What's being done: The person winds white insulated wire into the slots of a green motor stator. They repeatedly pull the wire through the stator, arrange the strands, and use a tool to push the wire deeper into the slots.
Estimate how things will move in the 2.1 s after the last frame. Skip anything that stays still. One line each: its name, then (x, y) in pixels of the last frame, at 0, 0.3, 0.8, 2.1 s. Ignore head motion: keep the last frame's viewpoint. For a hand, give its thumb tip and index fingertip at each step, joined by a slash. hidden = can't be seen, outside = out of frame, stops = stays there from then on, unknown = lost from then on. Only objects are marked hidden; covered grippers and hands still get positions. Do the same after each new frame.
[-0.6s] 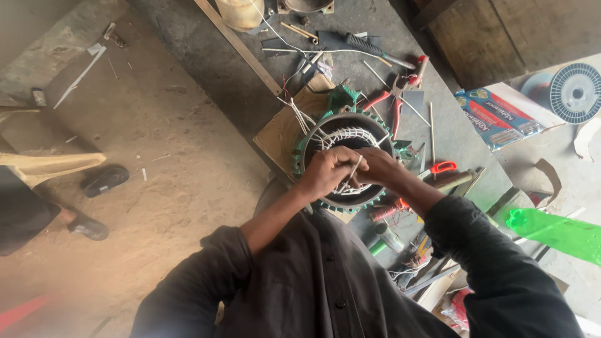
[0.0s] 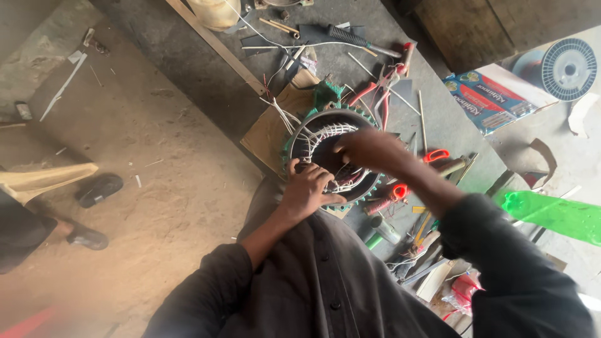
white lacing wire strand: (342, 171) (337, 185) (338, 187) (369, 163)
left hand: (343, 201)/(330, 179) (340, 194)/(335, 180) (338, 193)/(334, 185) (299, 167)/(273, 148)
right hand: (353, 148)/(342, 142) (346, 165)/(345, 169) (334, 161)/(334, 164) (386, 158)/(391, 151)

